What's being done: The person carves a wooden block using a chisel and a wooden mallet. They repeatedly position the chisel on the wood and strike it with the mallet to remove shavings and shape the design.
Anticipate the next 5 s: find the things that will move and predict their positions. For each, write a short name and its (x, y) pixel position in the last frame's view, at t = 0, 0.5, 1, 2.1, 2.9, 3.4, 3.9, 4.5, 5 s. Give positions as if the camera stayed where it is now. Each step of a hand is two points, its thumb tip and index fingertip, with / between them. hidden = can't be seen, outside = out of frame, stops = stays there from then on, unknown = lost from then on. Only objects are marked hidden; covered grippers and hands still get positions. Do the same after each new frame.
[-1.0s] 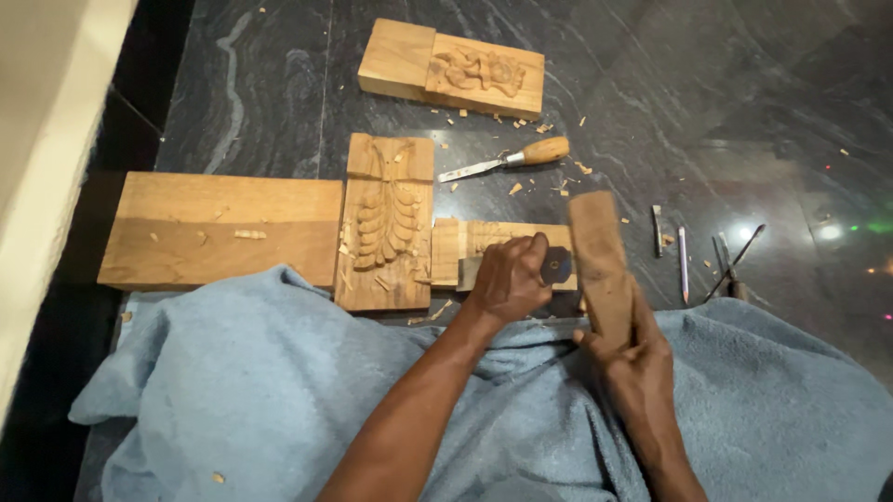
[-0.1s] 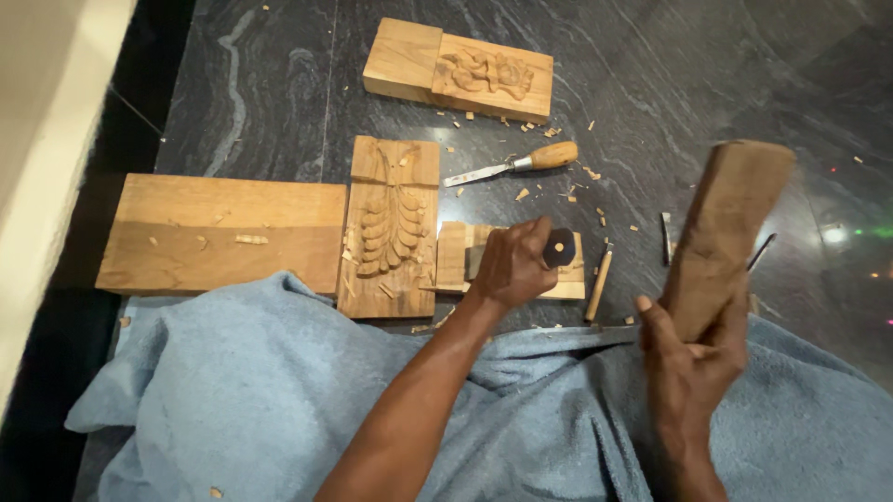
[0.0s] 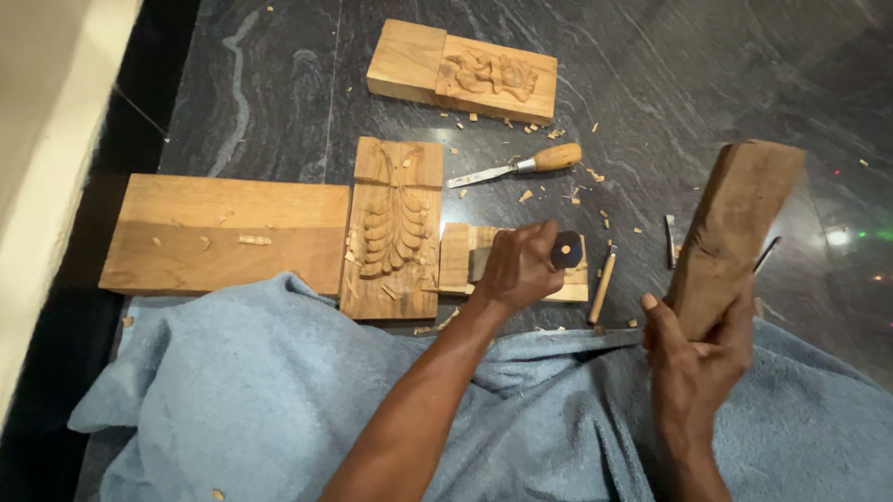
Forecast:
wooden block mallet: (730, 240) (669, 249) (611, 264) (606, 277) (702, 246) (605, 263) (705, 253) (733, 219) (653, 238)
wide chisel with dark handle: (534, 255) (532, 256) (532, 256) (531, 275) (535, 267) (527, 264) (579, 268) (535, 249) (529, 249)
left hand: (555, 258)/(548, 242) (555, 260)/(547, 243) (561, 263)/(558, 238) (559, 278)/(555, 262) (562, 270)/(550, 257) (560, 262)/(549, 252) (579, 265)/(583, 233) (557, 250)/(548, 241) (554, 246)/(545, 238)
right hand: (649, 302)/(719, 269) (611, 308)/(674, 263) (594, 319)/(647, 266) (590, 345)/(646, 282) (633, 308)/(724, 263) (595, 328)/(649, 275) (641, 310)/(692, 274) (651, 288)/(704, 256) (618, 300)/(659, 262)

